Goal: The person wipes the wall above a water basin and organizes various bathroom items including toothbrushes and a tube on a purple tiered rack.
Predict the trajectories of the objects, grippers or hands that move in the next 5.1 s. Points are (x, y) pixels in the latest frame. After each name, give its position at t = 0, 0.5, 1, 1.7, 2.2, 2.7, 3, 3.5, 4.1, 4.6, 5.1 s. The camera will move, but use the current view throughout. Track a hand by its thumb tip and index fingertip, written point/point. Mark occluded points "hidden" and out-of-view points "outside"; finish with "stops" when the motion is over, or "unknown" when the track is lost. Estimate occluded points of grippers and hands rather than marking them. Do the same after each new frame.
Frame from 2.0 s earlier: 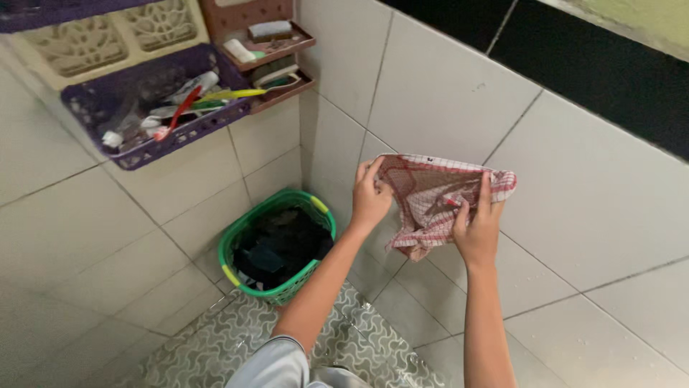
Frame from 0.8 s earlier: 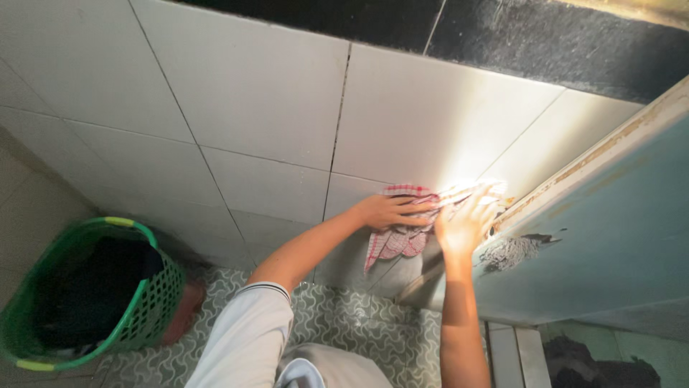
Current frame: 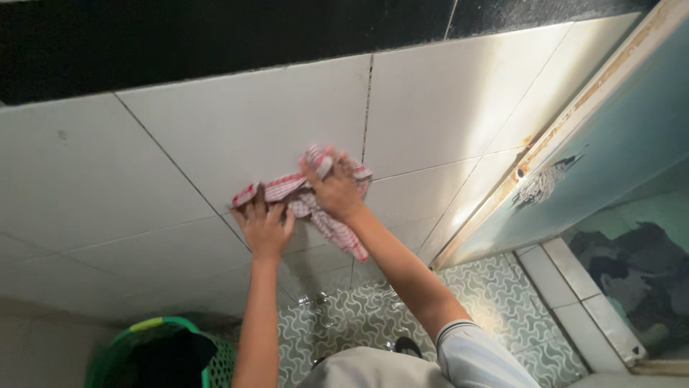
red and white checkered cloth: (307, 196) (315, 184) (424, 184) (397, 203) (271, 243) (385, 165) (392, 197) (238, 202) (276, 180) (435, 161) (382, 202)
left hand: (288, 209)/(283, 199) (291, 177)/(283, 159) (410, 191)/(437, 179) (361, 228)/(363, 214) (262, 261)/(247, 248) (395, 174)/(390, 173) (404, 208)/(414, 196) (245, 206)/(187, 205) (265, 201)/(242, 183) (433, 181)/(443, 170) (381, 216)/(390, 202)
right hand: (318, 178)/(302, 156) (353, 164)/(349, 156) (471, 155)/(486, 134) (410, 196)/(432, 177) (303, 249)/(287, 227) (443, 165)/(462, 141) (436, 205)/(444, 182) (291, 202)/(281, 174) (348, 188)/(346, 170) (512, 161)/(521, 142) (435, 193)/(455, 173)

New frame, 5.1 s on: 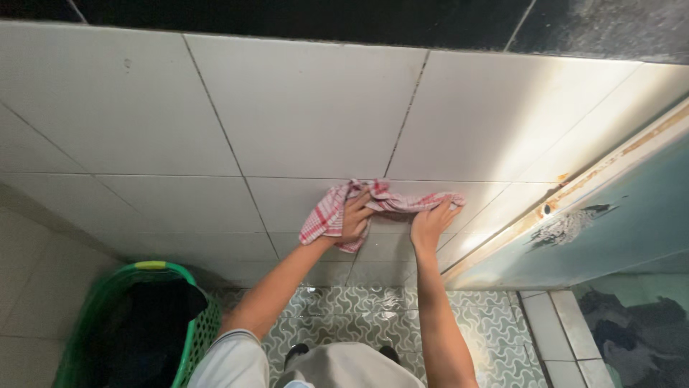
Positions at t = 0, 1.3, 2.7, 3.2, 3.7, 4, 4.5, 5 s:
red and white checkered cloth: (371, 205) (472, 176) (330, 177) (456, 185) (390, 246) (342, 222) (233, 195) (380, 174)
left hand: (365, 218)/(378, 206) (467, 194)/(479, 186) (324, 195)/(308, 169) (436, 196)/(429, 183) (364, 248)/(375, 234) (305, 235)/(309, 224) (239, 206)/(195, 199) (383, 191)/(384, 180)
right hand: (426, 210)/(451, 196) (533, 197)/(566, 175) (383, 174)/(369, 155) (517, 188)/(526, 181) (412, 258)/(424, 246) (370, 216)/(395, 203) (271, 206)/(271, 186) (436, 214)/(455, 194)

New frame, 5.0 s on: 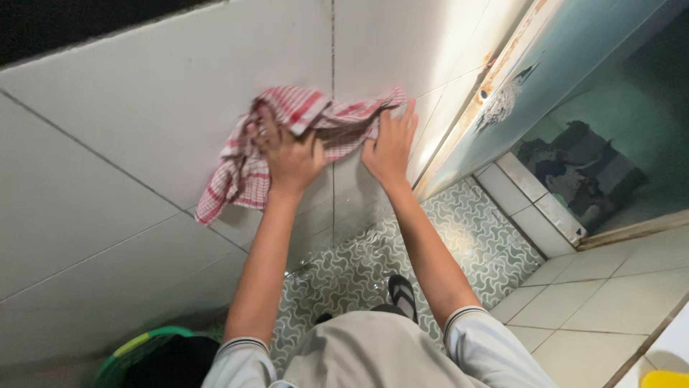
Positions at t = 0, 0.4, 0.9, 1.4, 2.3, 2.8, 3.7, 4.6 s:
red and white checkered cloth: (307, 124) (373, 120) (350, 120) (185, 193) (351, 135) (306, 157) (287, 196) (298, 214)
left hand: (317, 140)/(313, 128) (393, 140)/(400, 128) (335, 151)/(347, 128) (168, 190)/(114, 170) (341, 159)/(351, 120) (274, 183)/(270, 148) (287, 211)/(267, 184) (283, 236)/(296, 208)
right hand: (375, 141)/(384, 114) (435, 130)/(452, 98) (364, 124)/(415, 77) (223, 173)/(217, 148) (398, 119)/(408, 110) (349, 136)/(369, 107) (333, 179)/(340, 166) (324, 196)/(320, 196)

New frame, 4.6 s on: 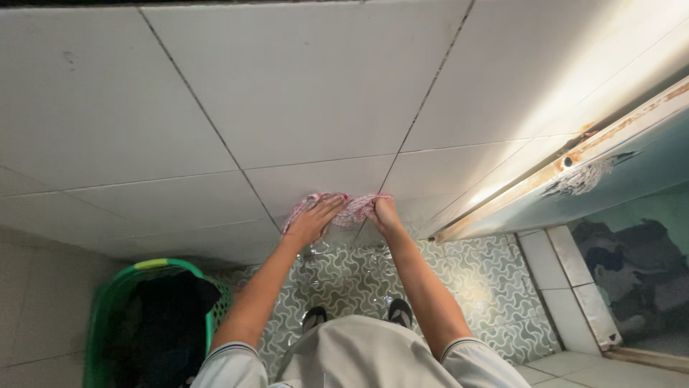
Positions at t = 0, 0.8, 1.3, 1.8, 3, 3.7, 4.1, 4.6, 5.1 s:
red and white checkered cloth: (342, 209) (240, 198) (391, 140) (387, 201) (298, 201) (392, 213) (326, 222) (231, 224) (325, 191)
left hand: (322, 225)/(343, 203) (219, 202)/(171, 194) (376, 143)/(366, 106) (356, 216)/(384, 195) (267, 205)/(244, 204) (371, 216)/(394, 204) (295, 231)/(318, 213) (222, 234)/(213, 213) (321, 192)/(320, 169)
right hand: (371, 199)/(368, 198) (273, 211)/(248, 187) (449, 135)/(467, 122) (403, 192)/(418, 181) (334, 207)/(322, 185) (413, 198)/(405, 199) (347, 205)/(343, 208) (259, 209)/(245, 209) (393, 195)/(385, 187)

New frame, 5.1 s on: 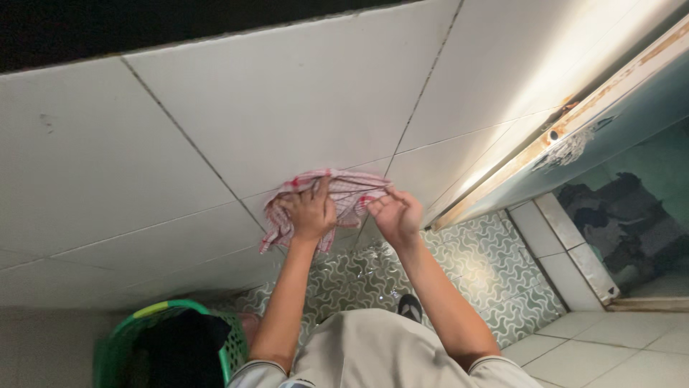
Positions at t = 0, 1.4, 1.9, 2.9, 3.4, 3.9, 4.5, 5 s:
red and white checkered cloth: (332, 197) (323, 189) (421, 191) (290, 230) (370, 194) (417, 173) (284, 203) (315, 180)
left hand: (327, 198)/(324, 176) (278, 190)/(249, 180) (401, 202)/(418, 189) (259, 248)/(261, 230) (346, 208)/(361, 193) (368, 183)/(386, 163) (229, 209)/(202, 206) (259, 178)/(225, 169)
right hand: (399, 193)/(390, 186) (371, 181)/(379, 152) (458, 175)/(485, 158) (337, 224)/(328, 211) (431, 177)/(423, 171) (462, 161)/(496, 127) (313, 198)/(298, 177) (374, 176)/(373, 157)

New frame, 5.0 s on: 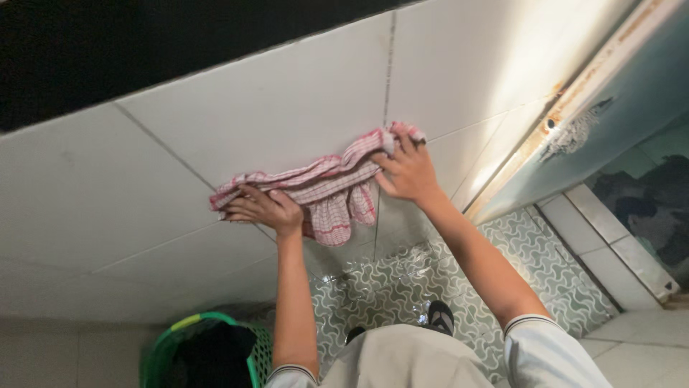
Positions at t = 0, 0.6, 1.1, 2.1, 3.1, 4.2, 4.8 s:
red and white checkered cloth: (323, 185) (398, 183) (323, 199) outside outside hidden hidden
left hand: (273, 191)/(240, 186) (370, 202)/(390, 176) (283, 226)/(293, 210) (513, 382)/(568, 373) outside outside outside
right hand: (379, 173)/(375, 154) (428, 158)/(443, 149) (348, 189)/(379, 166) outside/(586, 360) outside outside outside

